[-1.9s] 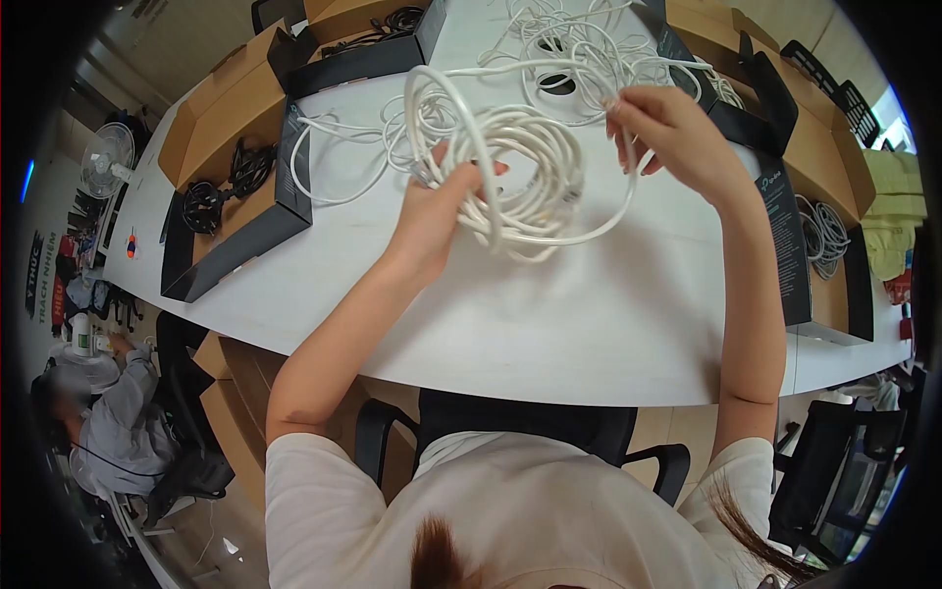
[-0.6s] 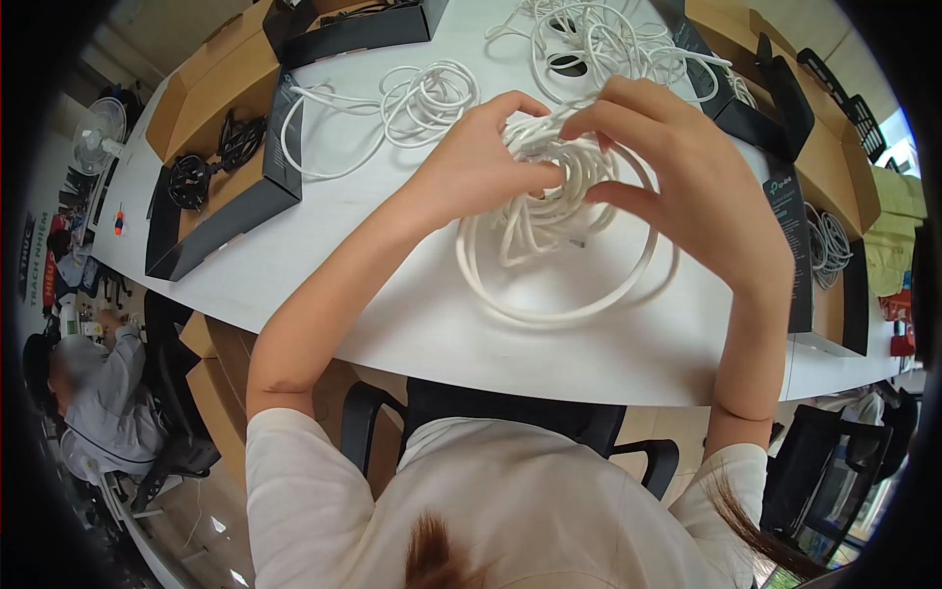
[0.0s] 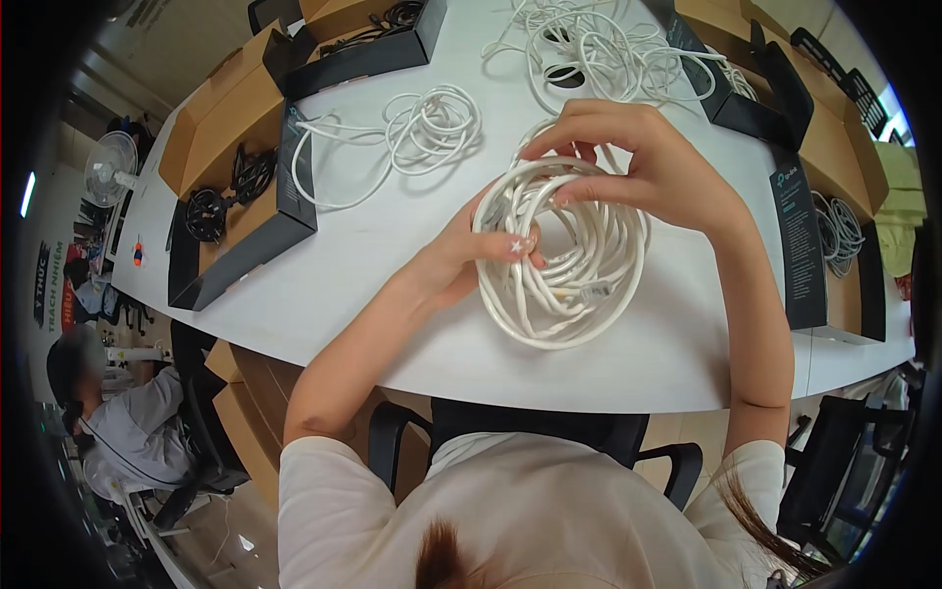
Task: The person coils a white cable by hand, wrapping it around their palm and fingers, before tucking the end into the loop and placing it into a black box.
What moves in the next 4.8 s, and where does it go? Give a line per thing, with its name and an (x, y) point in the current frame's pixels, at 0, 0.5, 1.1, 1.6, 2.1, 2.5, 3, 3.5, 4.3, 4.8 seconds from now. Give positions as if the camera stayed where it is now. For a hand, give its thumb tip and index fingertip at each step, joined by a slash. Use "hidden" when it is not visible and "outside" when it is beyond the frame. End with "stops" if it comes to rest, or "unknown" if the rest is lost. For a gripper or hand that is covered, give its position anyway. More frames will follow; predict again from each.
thick white network cable: (567, 250) (559, 240) (545, 248) (544, 235) (550, 230) (545, 226) (543, 228) (539, 219) (253, 152) (104, 277)
left hand: (517, 246)/(544, 196) (533, 236)/(527, 173) (433, 200)/(535, 196) (492, 240)/(539, 193) (502, 241)/(542, 193) (480, 223)/(529, 189) (511, 236)/(528, 189) (523, 229)/(529, 189) (188, 184)/(194, 154) (106, 224)/(76, 305)
right hand: (562, 199)/(536, 159) (551, 205)/(541, 179) (523, 187)/(523, 172) (538, 152)/(541, 137) (560, 108)/(575, 100) (559, 114)/(573, 102) (565, 164)/(559, 152) (678, 41)/(669, 47) (765, 96)/(760, 93) (596, 327)/(597, 315)

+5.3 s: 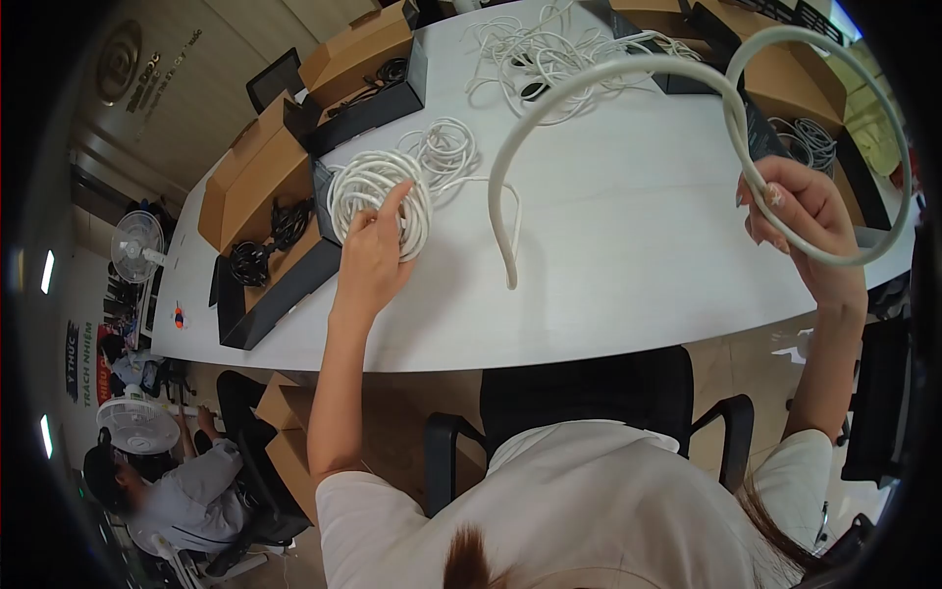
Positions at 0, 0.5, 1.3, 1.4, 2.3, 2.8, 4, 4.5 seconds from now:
thick white network cable: (380, 199) (399, 221) (392, 191) (449, 234) (478, 196) (527, 245) (541, 225) (382, 189)
left hand: (404, 244)/(401, 182) (325, 243)/(339, 191) (428, 207)/(391, 151) (457, 253)/(437, 183) (382, 174)/(392, 200) (467, 209)/(491, 170) (494, 194)/(511, 151) (328, 205)/(338, 192)
right hand: (766, 182)/(736, 200) (742, 113)/(724, 119) (699, 248)/(696, 233) (721, 218)/(722, 201) (589, 248)/(600, 253) (677, 223)/(620, 171) (688, 197)/(656, 213) (714, 213)/(698, 226)

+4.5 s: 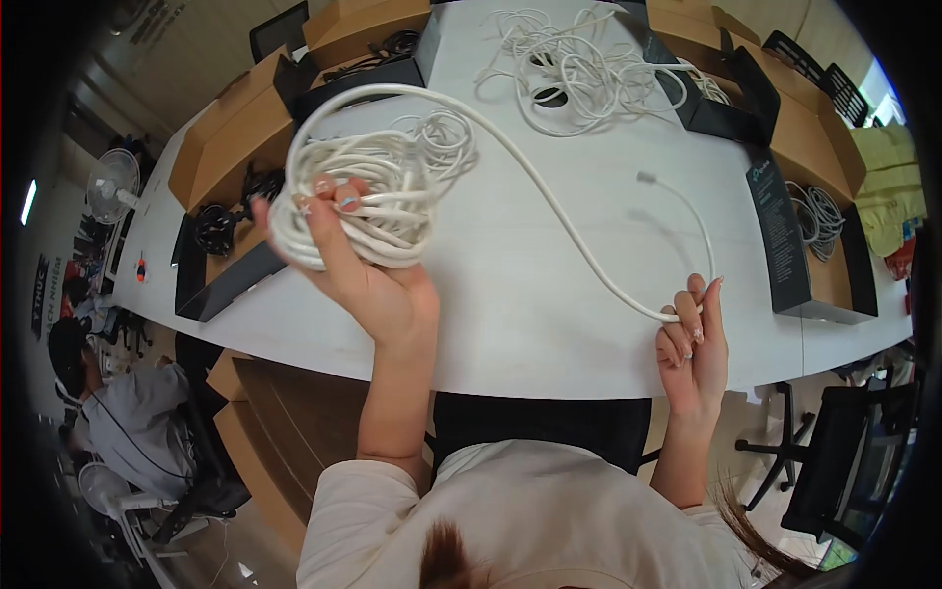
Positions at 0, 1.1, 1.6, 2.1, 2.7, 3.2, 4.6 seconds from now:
thick white network cable: (361, 199) (172, 296) (374, 236) (601, 347) (552, 306) (475, 264) (489, 245)
left hand: (293, 212)/(308, 194) (125, 344)/(119, 347) (481, 259)/(408, 190) (591, 386)/(604, 224) (473, 282)/(514, 174) (395, 213)/(448, 146) (372, 239)/(378, 254)
right hand: (719, 281)/(701, 293) (602, 276)/(577, 308) (648, 355)/(600, 386) (769, 146)/(698, 136) (628, 185)/(664, 225) (591, 238)/(586, 244) (611, 255)/(582, 298)

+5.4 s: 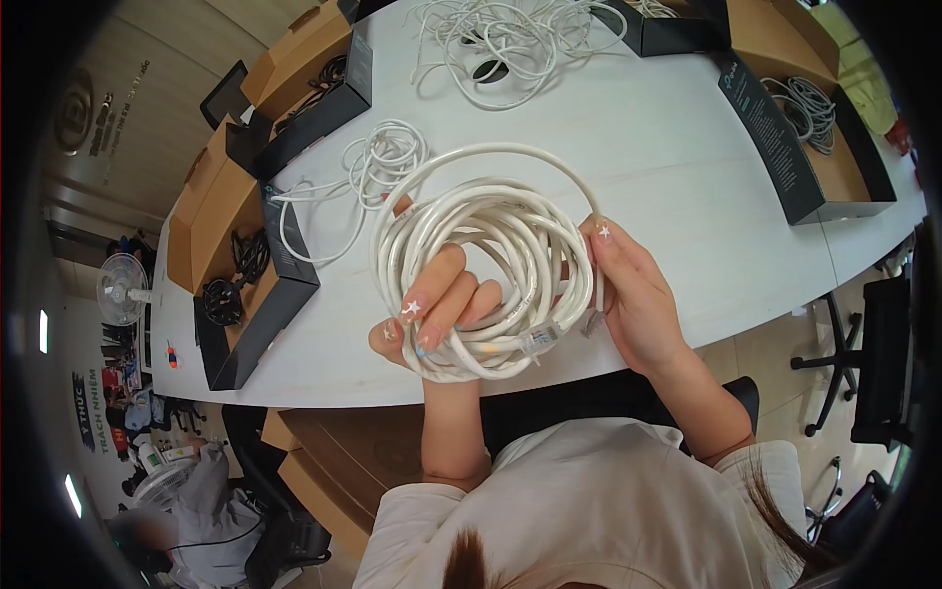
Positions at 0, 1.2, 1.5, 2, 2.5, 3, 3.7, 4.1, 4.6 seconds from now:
thick white network cable: (486, 277) (498, 262) (491, 268) (487, 273) (478, 274) (508, 291) (529, 281) (564, 275) (594, 239)
left hand: (389, 342)/(405, 186) (386, 261)/(387, 262) (389, 247)/(384, 257) (386, 260)/(375, 274) (365, 286)/(372, 259) (391, 305)/(404, 210) (424, 328)/(450, 198) (452, 304)/(518, 201) (470, 261)/(520, 192)
right hand: (604, 222)/(571, 264) (632, 187)/(600, 218) (631, 183)/(596, 204) (589, 234)/(569, 231) (579, 262)/(564, 257) (594, 248)/(598, 277) (635, 236)/(599, 214) (646, 227)/(600, 211) (684, 207)/(619, 202)

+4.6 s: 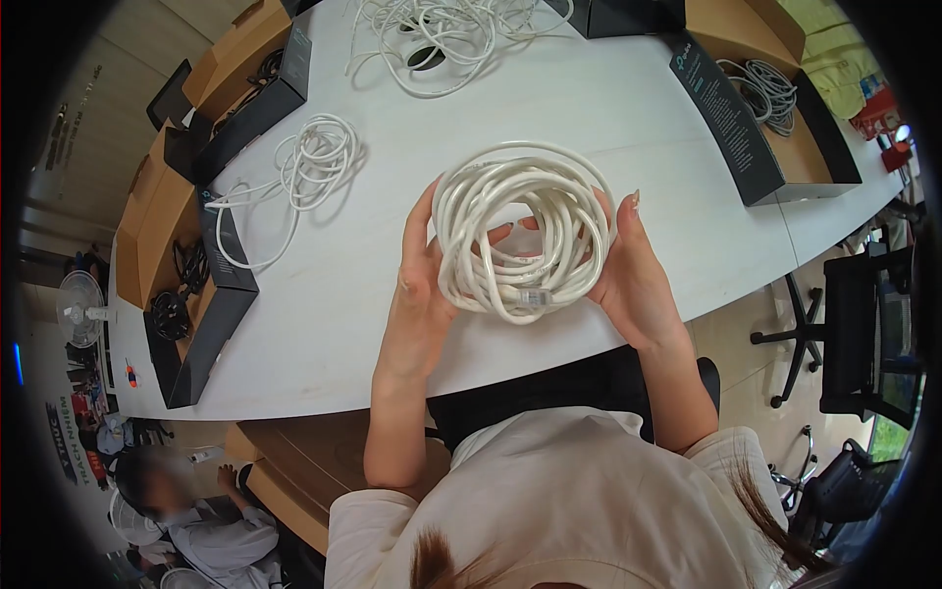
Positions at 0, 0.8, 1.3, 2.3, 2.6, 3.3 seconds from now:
thick white network cable: (523, 233) (496, 264) (501, 163) outside outside outside
black cardboard box with gray cables: (760, 91) (760, 91) (770, 78) (814, 117) (816, 122) (772, 71)
left hand: (380, 268)/(446, 183) (472, 279)/(456, 222) (441, 177)/(459, 151) outside outside outside
right hand: (627, 192)/(555, 188) (670, 185)/(570, 169) outside (809, 92)/(806, 86) (813, 119)/(813, 123) (742, 9)/(755, 12)

